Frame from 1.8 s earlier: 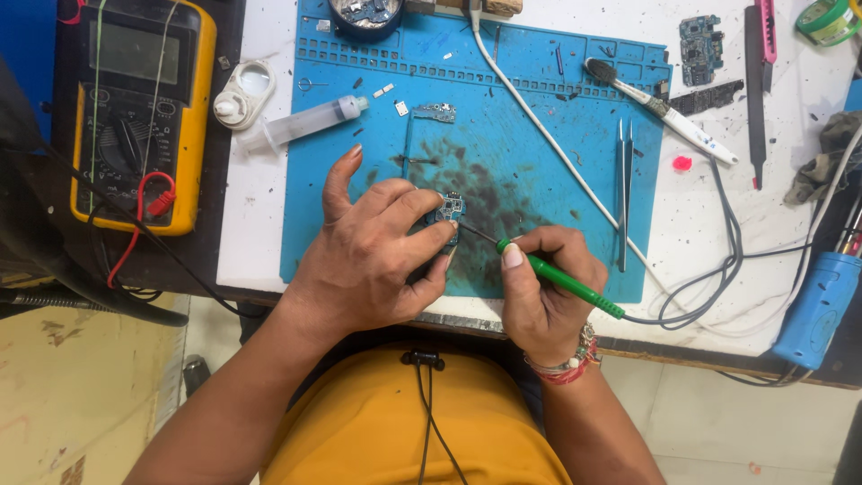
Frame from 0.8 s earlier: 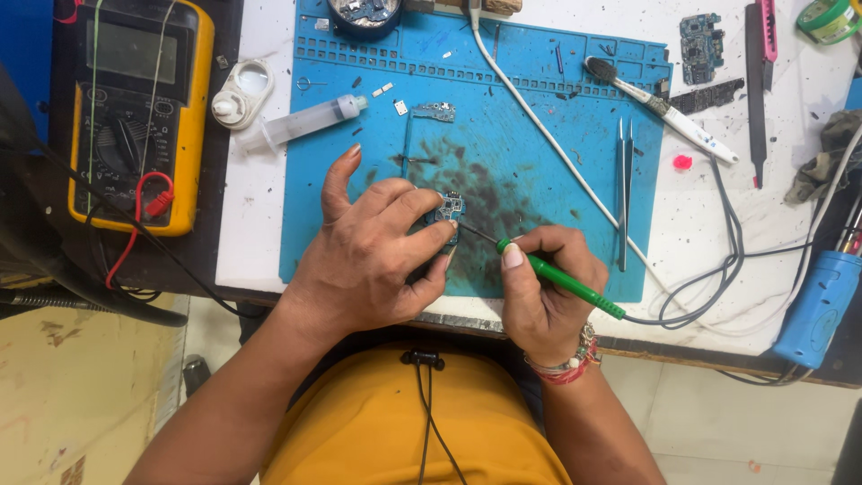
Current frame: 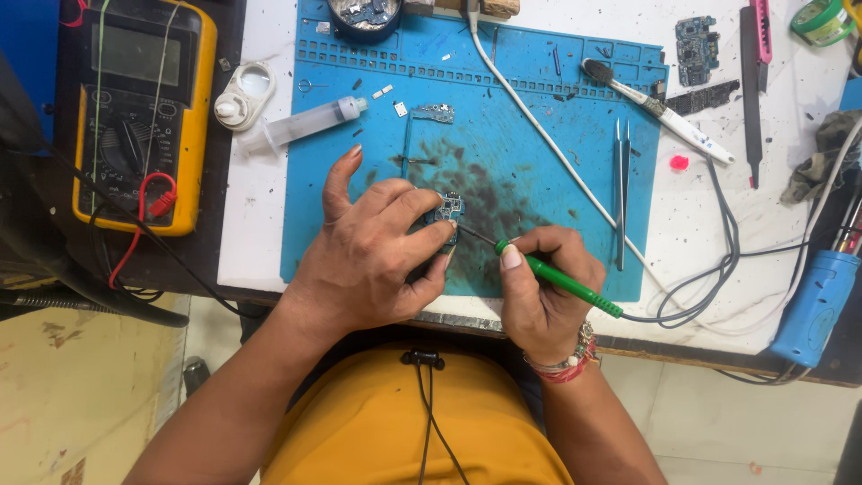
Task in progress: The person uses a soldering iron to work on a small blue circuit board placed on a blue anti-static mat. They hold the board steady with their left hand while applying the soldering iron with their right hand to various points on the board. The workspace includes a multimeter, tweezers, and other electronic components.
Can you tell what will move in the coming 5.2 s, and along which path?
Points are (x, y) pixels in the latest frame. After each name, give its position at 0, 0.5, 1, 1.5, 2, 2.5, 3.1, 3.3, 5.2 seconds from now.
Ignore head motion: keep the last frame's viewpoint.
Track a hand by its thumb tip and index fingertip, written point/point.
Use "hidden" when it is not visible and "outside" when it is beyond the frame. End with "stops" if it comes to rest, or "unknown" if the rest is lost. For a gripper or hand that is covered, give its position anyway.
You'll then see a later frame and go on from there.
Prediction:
green soldering iron: (543, 271) (572, 227) outside (600, 187) (578, 208) (552, 223) (553, 225) (553, 225) outside
left hand: (444, 259)/(447, 232) (438, 256)/(441, 231) (437, 264)/(438, 229) (434, 257)/(433, 220) (434, 259)/(430, 222) (438, 259)/(434, 221) (440, 255)/(437, 222) (440, 255)/(439, 222) (443, 265)/(441, 215)
right hand: (514, 245)/(520, 245) (534, 163)/(560, 137) outside (548, 164)/(551, 138) (539, 197)/(545, 186) (518, 216)/(529, 211) (520, 218)/(529, 213) (519, 218)/(528, 213) outside

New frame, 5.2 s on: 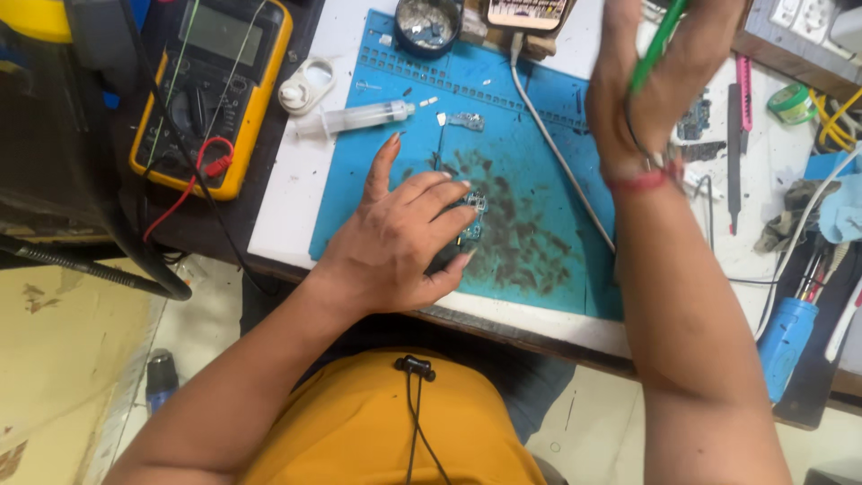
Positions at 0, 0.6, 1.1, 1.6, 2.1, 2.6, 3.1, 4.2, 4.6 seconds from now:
green soldering iron: (663, 36) (602, 267) (561, 279) (557, 285) (550, 292) (549, 299) (551, 299) (542, 286) (540, 284)
left hand: (462, 260)/(467, 215) (467, 252)/(472, 212) (454, 253)/(474, 216) (457, 253)/(460, 211) (457, 253)/(464, 216) (456, 250)/(459, 229) stops
right hand: (630, 13)/outside (593, 262)/(594, 238) (548, 272)/(556, 251) (543, 272)/(552, 260) (537, 276)/(543, 269) (533, 279)/(542, 273) (532, 272)/(540, 272) (519, 262)/(530, 261) (518, 261)/(527, 261)

